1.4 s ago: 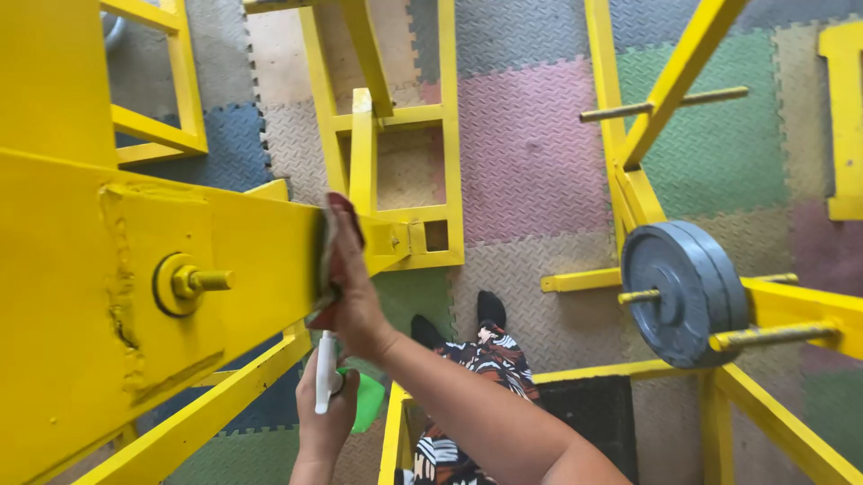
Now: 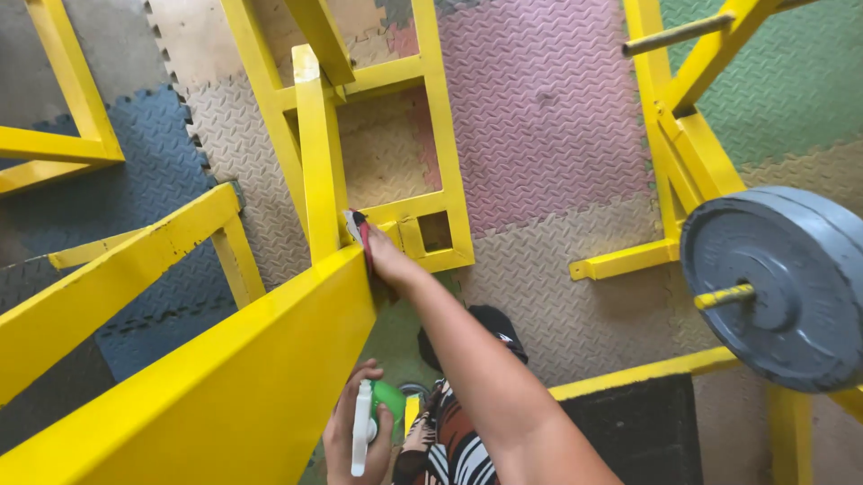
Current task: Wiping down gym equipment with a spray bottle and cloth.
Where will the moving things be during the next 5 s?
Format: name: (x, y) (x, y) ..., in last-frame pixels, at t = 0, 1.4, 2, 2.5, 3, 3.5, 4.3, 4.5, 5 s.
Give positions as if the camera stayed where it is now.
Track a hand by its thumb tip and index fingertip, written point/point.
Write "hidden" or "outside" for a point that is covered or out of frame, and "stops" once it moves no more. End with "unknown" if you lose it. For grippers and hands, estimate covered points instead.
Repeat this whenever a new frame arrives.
green spray bottle with white trigger head: (376, 415) (342, 447) outside hidden hidden outside (328, 431) (359, 398) (372, 331)
red and dark cleaning cloth: (364, 249) (362, 288) (234, 369) hidden (81, 226) (128, 214) (147, 289) (265, 262) (332, 234)
left hand: (381, 409)/(373, 375) (347, 438)/(339, 399) outside unknown
right hand: (359, 221)/(348, 223) (359, 276)/(339, 274) (195, 299)/(135, 332) unknown

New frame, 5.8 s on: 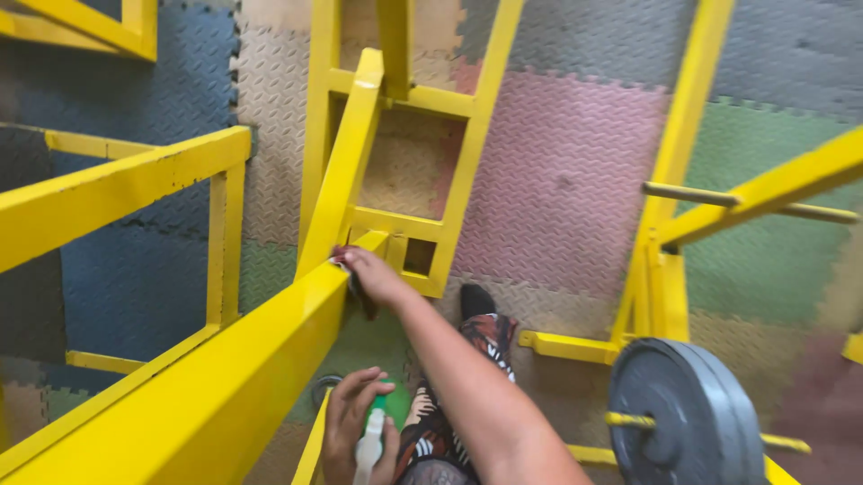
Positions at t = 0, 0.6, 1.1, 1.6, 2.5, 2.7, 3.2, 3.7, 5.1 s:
green spray bottle with white trigger head: (380, 419) outside outside outside outside hidden hidden hidden hidden
red and dark cleaning cloth: (352, 276) (144, 320) outside outside outside hidden hidden hidden hidden
left hand: (385, 420)/(386, 386) outside/(419, 469) outside/(469, 449) outside outside unknown
right hand: (346, 256)/(335, 252) (209, 296)/(150, 319) unknown

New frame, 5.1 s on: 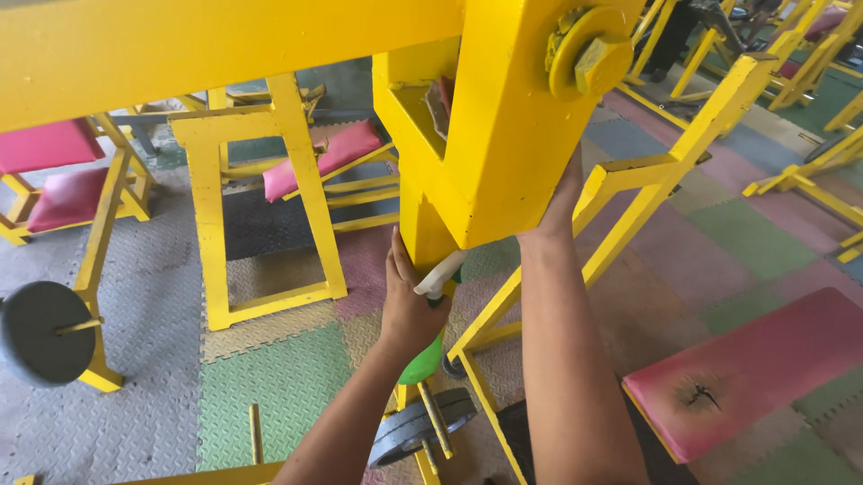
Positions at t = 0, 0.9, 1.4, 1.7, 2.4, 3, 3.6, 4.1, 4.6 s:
green spray bottle with white trigger head: (426, 337) (443, 314) (456, 326) (458, 322) (436, 342) (426, 352) (435, 351) (536, 305) (502, 294)
red and dark cleaning cloth: (441, 108) (522, 134) (495, 103) (503, 130) (561, 172) (591, 186) outside (573, 138) (552, 152)
left hand: (449, 294)/(392, 230) (454, 278)/(422, 227) (457, 287)/(421, 230) (457, 283)/(419, 226) (446, 292)/(398, 246) (435, 305)/(391, 256) (437, 309)/(412, 258) (515, 274)/(500, 191) (508, 243)/(491, 168)
right hand: (567, 135)/(542, 99) (533, 100)/(512, 110) (499, 94)/(462, 81) (527, 88)/(497, 97) (486, 248)/(481, 209) (499, 236)/(526, 181) outside (611, 119)/(552, 85) (599, 125)/(544, 105)

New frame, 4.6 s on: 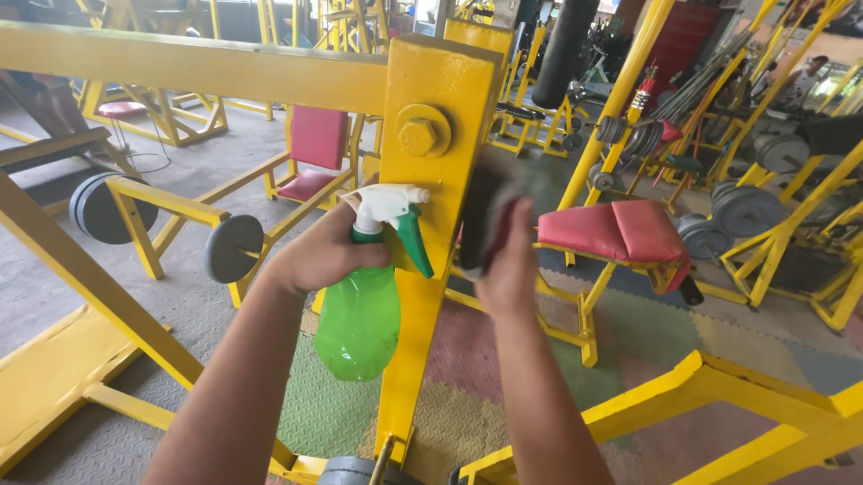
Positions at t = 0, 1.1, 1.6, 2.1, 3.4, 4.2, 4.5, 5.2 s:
green spray bottle with white trigger head: (361, 299) (336, 295) (380, 292) (397, 305) (388, 286) (300, 302) (265, 378) (223, 398)
red and dark cleaning cloth: (488, 213) (467, 100) (480, 94) (483, 46) (482, 150) (385, 320) (398, 293) (294, 230)
left hand: (386, 258)/(407, 196) (370, 256)/(388, 206) (387, 249)/(384, 199) (400, 264)/(394, 224) (407, 253)/(418, 184) (331, 284)/(338, 185) (295, 344)/(309, 311) (254, 372)/(272, 345)
right hand: (533, 201)/(501, 173) (470, 101)/(494, 65) (481, 90)/(498, 57) (473, 17)/(476, 15) (483, 146)/(474, 127) (391, 316)/(410, 293) (410, 277)/(416, 257) (306, 267)/(296, 238)

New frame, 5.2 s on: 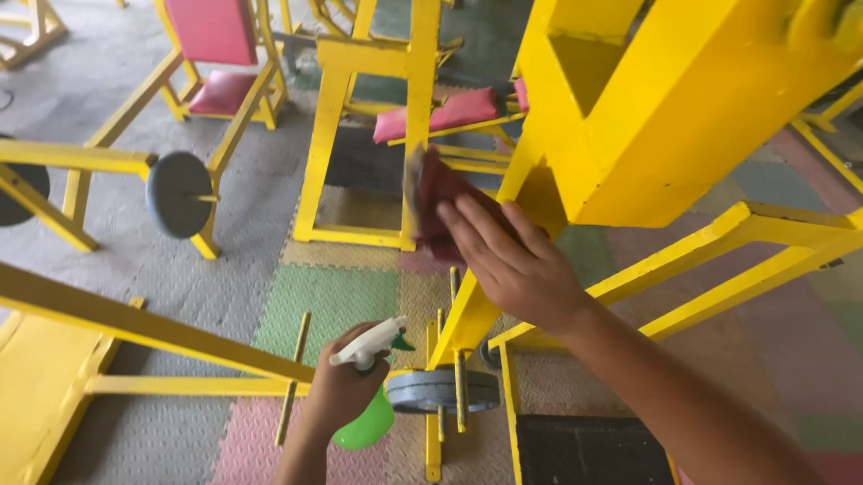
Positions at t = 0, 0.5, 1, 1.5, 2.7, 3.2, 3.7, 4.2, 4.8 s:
green spray bottle with white trigger head: (364, 399) (380, 405) (396, 392) (400, 334) (404, 310) (376, 302) (381, 301) (346, 327) (323, 341)
red and dark cleaning cloth: (442, 205) (459, 210) (460, 278) (486, 299) (534, 245) (521, 252) (665, 144) (451, 344) (520, 273)
left hand: (384, 362)/(389, 327) (403, 365)/(407, 334) (417, 351)/(420, 318) (422, 312)/(433, 285) (439, 297)/(471, 273) (408, 288)/(438, 267) (406, 292)/(437, 272) (359, 323)/(389, 299) (338, 337)/(368, 317)
right hand: (471, 251)/(452, 216) (475, 267)/(471, 230) (461, 320)/(461, 294) (487, 316)/(485, 300) (523, 279)/(512, 234) (523, 284)/(523, 237) (552, 142)/(578, 105) (451, 364)/(454, 354) (480, 271)/(540, 277)

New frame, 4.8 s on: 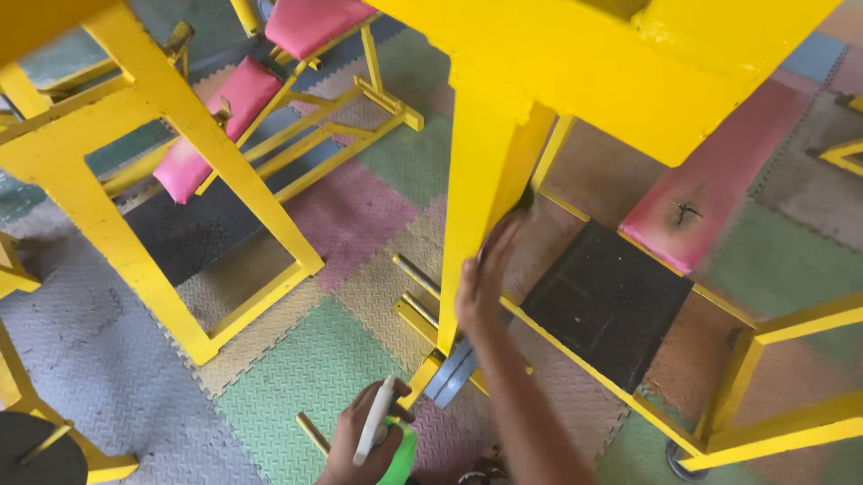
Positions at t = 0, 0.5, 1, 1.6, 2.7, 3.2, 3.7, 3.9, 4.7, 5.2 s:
green spray bottle with white trigger head: (391, 446) (412, 443) (422, 446) (454, 473) outside outside outside outside (403, 399) (405, 396)
red and dark cleaning cloth: (506, 229) (484, 292) (458, 339) (487, 330) (512, 361) (522, 349) (511, 358) (543, 393) (451, 276) (435, 266)
left hand: (396, 427)/(403, 383) (411, 435)/(417, 394) (417, 440)/(422, 406) (450, 454)/(443, 414) outside/(481, 481) outside outside outside/(430, 465) (426, 396)/(419, 369) (425, 391)/(421, 367)
right hand: (474, 258)/(521, 217) (501, 301)/(485, 288) (480, 292)/(465, 286) (493, 295)/(480, 293) (523, 403)/(507, 390) (524, 367)/(528, 328) (516, 365)/(518, 340) (547, 394)/(554, 379) (444, 304)/(445, 284) (433, 262)/(441, 250)

